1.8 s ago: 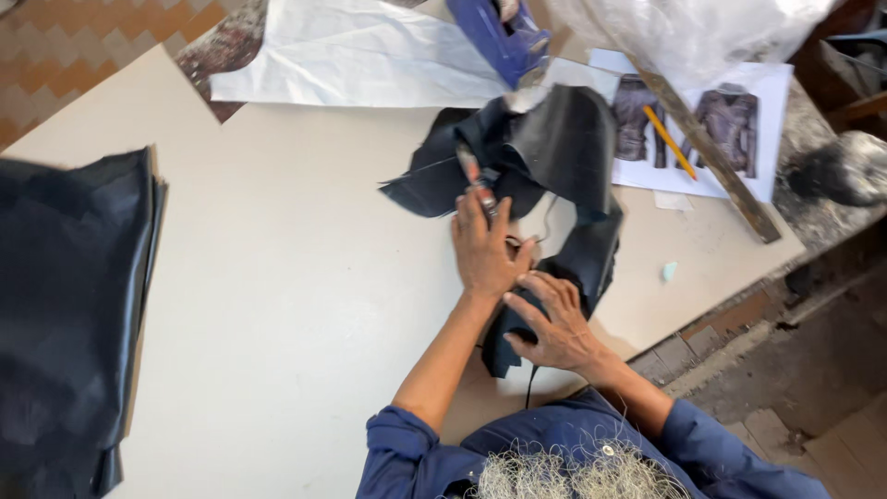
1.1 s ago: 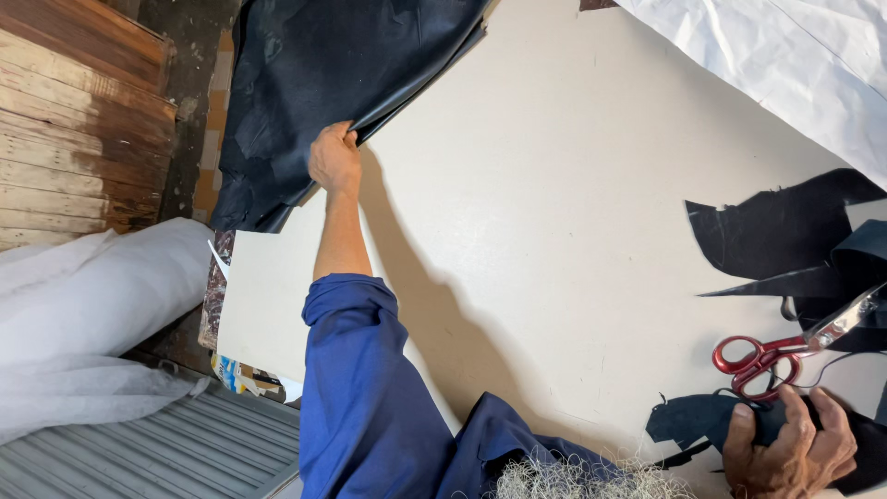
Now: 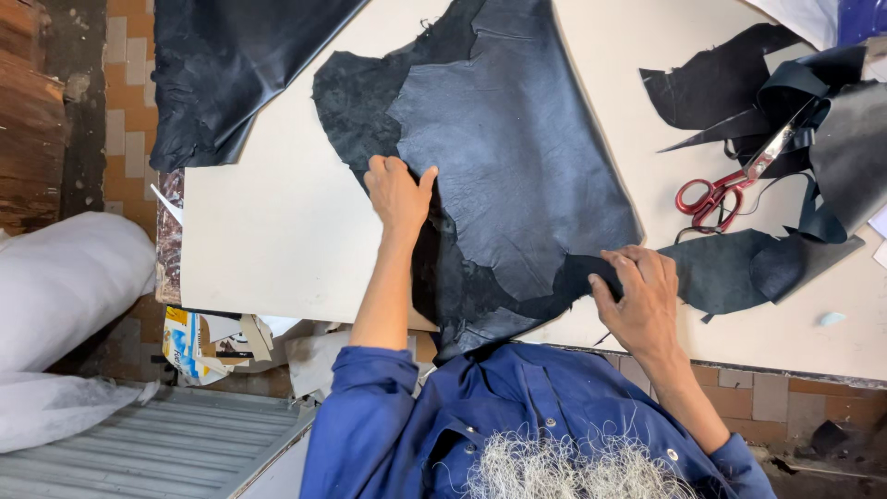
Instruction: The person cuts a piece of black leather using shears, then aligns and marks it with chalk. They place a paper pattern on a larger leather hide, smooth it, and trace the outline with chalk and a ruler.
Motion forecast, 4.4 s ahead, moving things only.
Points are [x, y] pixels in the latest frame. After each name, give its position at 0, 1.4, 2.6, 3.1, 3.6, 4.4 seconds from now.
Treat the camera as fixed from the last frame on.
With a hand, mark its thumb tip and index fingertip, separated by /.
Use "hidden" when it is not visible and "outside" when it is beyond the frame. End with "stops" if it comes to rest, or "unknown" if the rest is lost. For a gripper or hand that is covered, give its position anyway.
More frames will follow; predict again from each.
large black leather hide: [499, 173] [421, 64] [471, 217] [465, 235] [474, 225] [463, 227]
left hand: [431, 172]/[407, 172] [28, 65]/[41, 14] [258, 331]/[255, 349] [283, 267]/[252, 254] [253, 155]/[246, 147] [312, 176]/[292, 154]

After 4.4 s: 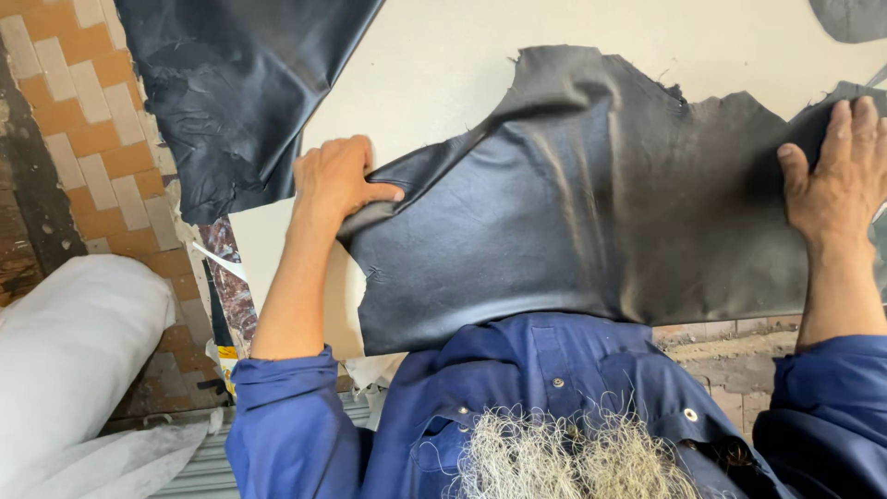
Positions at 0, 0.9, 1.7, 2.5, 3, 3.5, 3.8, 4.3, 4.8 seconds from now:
large black leather hide: [589, 215] [565, 202] [591, 198] [591, 222] [597, 216] [602, 219] [613, 219] [565, 202] [547, 205]
left hand: [399, 193]/[367, 171] [351, 142]/[294, 135] [332, 103]/[317, 106] [430, 158]/[433, 125] [384, 131]/[376, 121] [383, 137]/[376, 113] [409, 142]/[380, 108] [412, 138]/[369, 102] [424, 136]/[375, 105]
right hand: [782, 149]/[840, 111] [613, 87]/[631, 88] [682, 35]/[698, 52] [873, 156]/outside [875, 158]/[881, 176] [857, 136]/[854, 134] [545, 119]/[545, 110] [377, 68]/[383, 56] [384, 2]/outside

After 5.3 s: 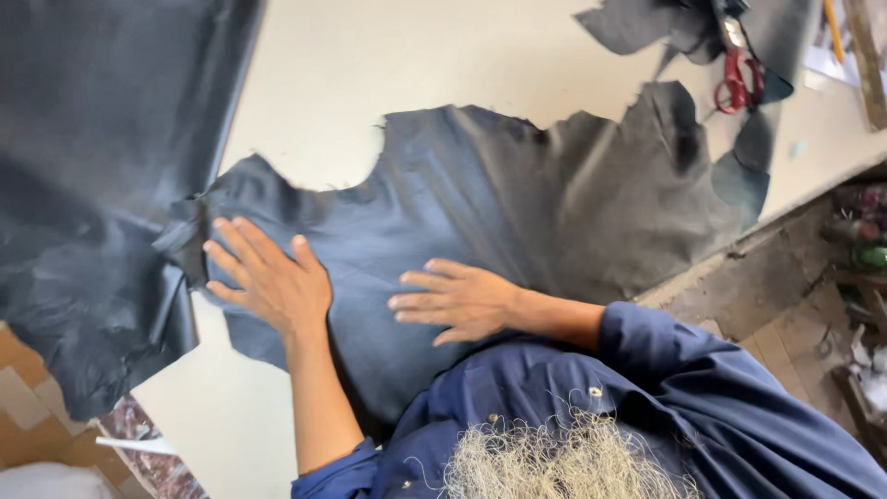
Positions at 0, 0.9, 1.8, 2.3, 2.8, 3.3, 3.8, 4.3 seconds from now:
red-handled shears: [736, 55] [780, 20] [743, 53] stops
white paper pattern: hidden outside outside outside outside [565, 66] [628, 193] [579, 268]
left hand: [300, 236]/[237, 222] [357, 277]/[285, 289] [632, 199]/[589, 158] [642, 192]/[599, 148] [640, 191]/[599, 146] [503, 245]/[459, 201] [276, 252]/[225, 216] [536, 344]/[523, 303]
right hand: [433, 340]/[394, 305] [741, 27]/outside outside unknown

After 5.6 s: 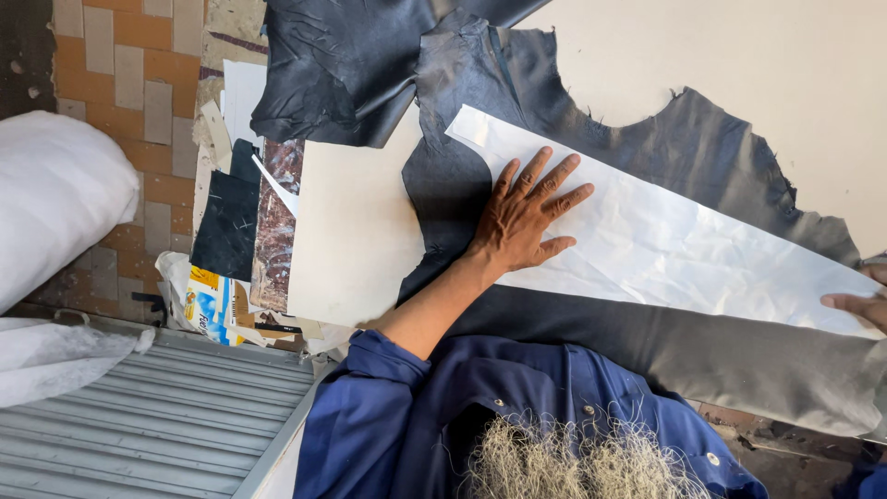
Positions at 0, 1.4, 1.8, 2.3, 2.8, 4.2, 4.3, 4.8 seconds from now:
white paper pattern: [665, 247] [642, 242] [639, 238] [646, 234] [660, 244] [781, 291] stops
left hand: [573, 241]/[591, 184] [536, 205]/[524, 146] [524, 202]/[500, 132] [519, 206]/[489, 138] [510, 210]/[481, 136] [804, 355]/[844, 307] stops
right hand: [771, 306]/[800, 296] [749, 308]/[784, 314] [761, 305]/[798, 315] [835, 290]/[865, 295] [824, 304]/[847, 314] [855, 249]/[870, 254] [855, 246]/[870, 255] outside

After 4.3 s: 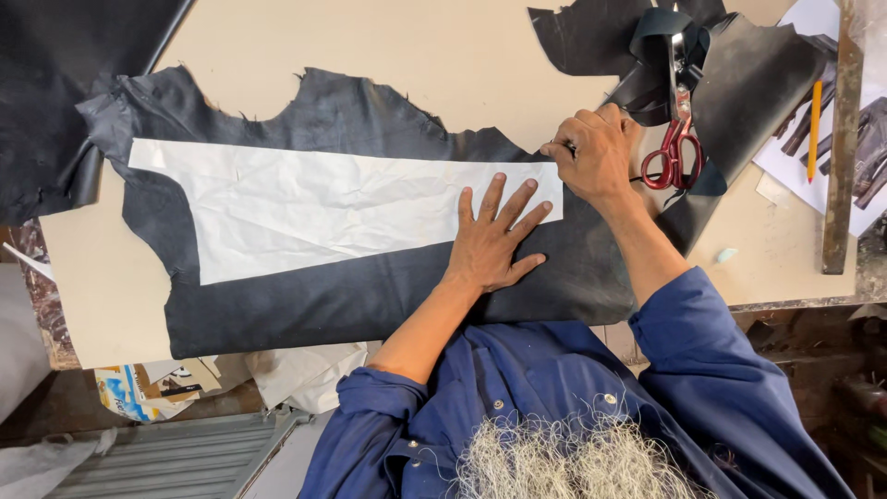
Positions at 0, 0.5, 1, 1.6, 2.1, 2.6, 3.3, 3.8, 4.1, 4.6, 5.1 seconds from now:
large black leather hide: [367, 233] [367, 233] [367, 233] [367, 233] [367, 233] [367, 233] [367, 233] [411, 231] [422, 241] [386, 279] [372, 245]
white paper pattern: [346, 207] [346, 207] [346, 207] [351, 207] [359, 204] [364, 199] [406, 186] stops
left hand: [545, 259]/[548, 203] [543, 258]/[543, 201] [381, 215]/[365, 181] [308, 212]/[271, 173] [308, 211]/[273, 173] [309, 211]/[272, 171] [138, 354]/[110, 348] [191, 359]/[229, 330] [285, 379]/[280, 360] [225, 418]/[217, 404] [235, 405]/[230, 394]
right hand: [542, 147]/[559, 150] [551, 172]/[541, 150] [501, 215]/[522, 177] [491, 214]/[528, 173] [545, 182]/[563, 165] [551, 166]/[568, 164] [674, 292]/[674, 291] [591, 332]/[554, 294] [535, 331]/[530, 318] [562, 361]/[568, 364] [560, 356]/[562, 353]

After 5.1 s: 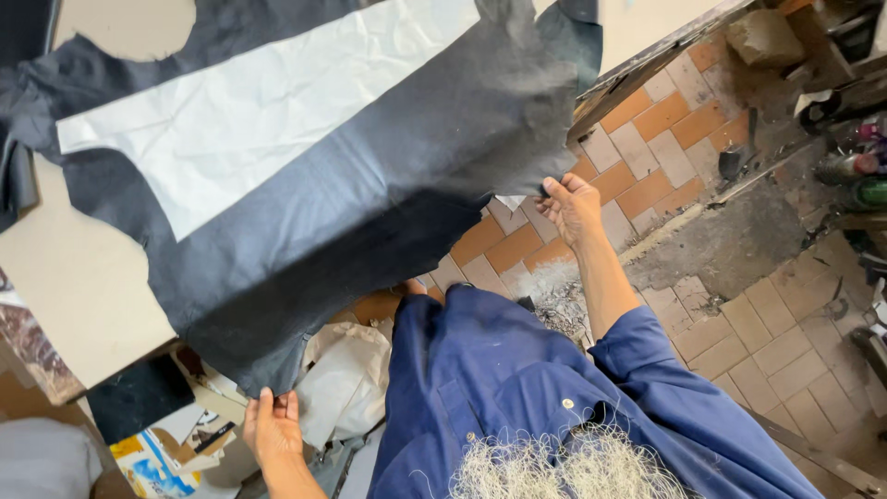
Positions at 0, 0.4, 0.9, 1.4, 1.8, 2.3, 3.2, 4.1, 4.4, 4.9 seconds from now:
large black leather hide: [333, 166] [321, 109] stops
white paper pattern: [284, 100] [284, 100] [310, 76] [296, 82] [275, 84] [237, 79] stops
small pale blue chalk: outside outside [515, 10] [385, 30] [273, 47] [46, 117] [65, 105] [86, 92] [92, 93] [115, 91]
left hand: [265, 385]/[255, 381] [173, 348]/[160, 347] [215, 206]/[205, 202] [176, 159]/[125, 149] [163, 145]/[92, 121] [171, 144]/[100, 122] [171, 145]/[103, 125] [178, 151]/[100, 125] [182, 151]/[103, 127] [173, 149]/[94, 124]
right hand: [546, 175]/[548, 175] [604, 111]/[611, 102] unknown

